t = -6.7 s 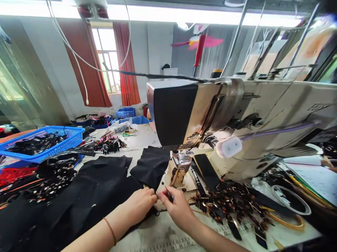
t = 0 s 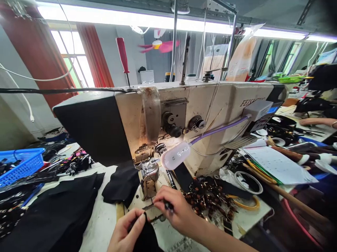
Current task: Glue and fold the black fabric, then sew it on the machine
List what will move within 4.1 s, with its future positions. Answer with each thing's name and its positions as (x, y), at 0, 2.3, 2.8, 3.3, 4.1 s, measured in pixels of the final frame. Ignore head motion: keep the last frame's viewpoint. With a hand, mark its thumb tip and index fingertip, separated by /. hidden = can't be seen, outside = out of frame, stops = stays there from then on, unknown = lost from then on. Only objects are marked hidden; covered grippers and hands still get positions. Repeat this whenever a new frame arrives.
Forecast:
black fabric piece: (147, 239) (147, 241) (148, 231) (150, 222) (143, 184)
metal thread snips: (168, 207) (164, 235) (175, 209) (172, 213) (158, 188)
right hand: (156, 202)/(153, 205) (153, 226)/(151, 229) (164, 212)/(163, 202) (161, 215)/(155, 215) (153, 182)/(146, 179)

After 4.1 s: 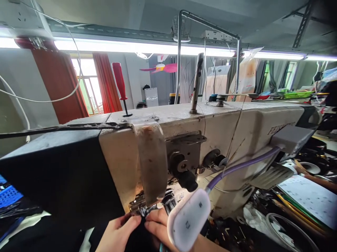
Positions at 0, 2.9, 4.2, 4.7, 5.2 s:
black fabric piece: (141, 239) (141, 244) (141, 244) (141, 233) (145, 240)
metal thread snips: (162, 247) hidden hidden hidden (169, 241)
right hand: (156, 235)/(146, 227) (171, 231)/(158, 229) (168, 230)/(151, 218) (166, 229)/(154, 222) (167, 230)/(155, 229)

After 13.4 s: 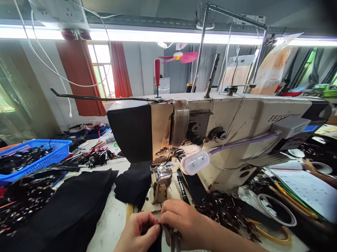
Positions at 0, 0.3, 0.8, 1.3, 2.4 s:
black fabric piece: (154, 241) (155, 221) (155, 195) (156, 186) (155, 185)
metal thread snips: (175, 240) (181, 203) (178, 202) hidden hidden
right hand: (166, 228)/(161, 228) (170, 197)/(172, 202) (166, 188)/(161, 187) (164, 186)/(159, 181) (165, 184)/(165, 186)

